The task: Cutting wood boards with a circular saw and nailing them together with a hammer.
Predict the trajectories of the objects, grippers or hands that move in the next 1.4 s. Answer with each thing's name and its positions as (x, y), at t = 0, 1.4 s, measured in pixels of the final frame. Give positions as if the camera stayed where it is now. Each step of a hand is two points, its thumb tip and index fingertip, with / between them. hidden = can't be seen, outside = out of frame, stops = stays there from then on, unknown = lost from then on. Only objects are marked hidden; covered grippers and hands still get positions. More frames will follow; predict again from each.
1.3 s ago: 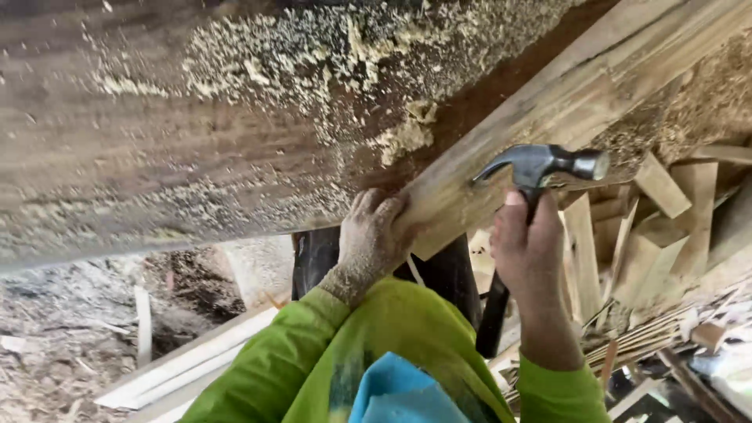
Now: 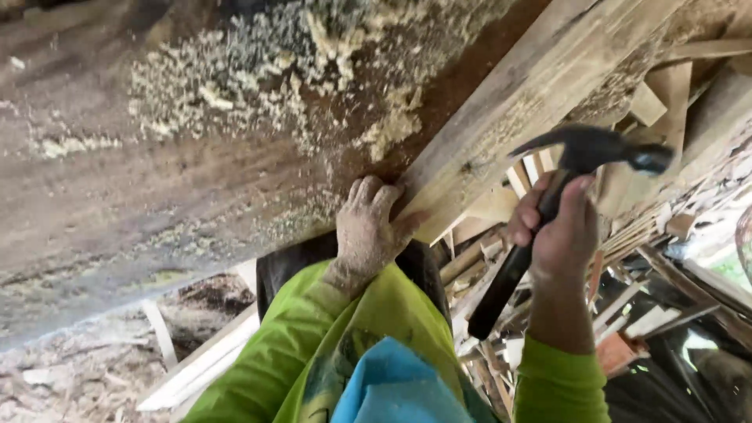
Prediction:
claw hammer with black handle: (555, 194) (646, 175)
left hand: (425, 220)/(398, 193) (397, 153)/(394, 159)
right hand: (586, 187)/(540, 194) (640, 187)/(619, 186)

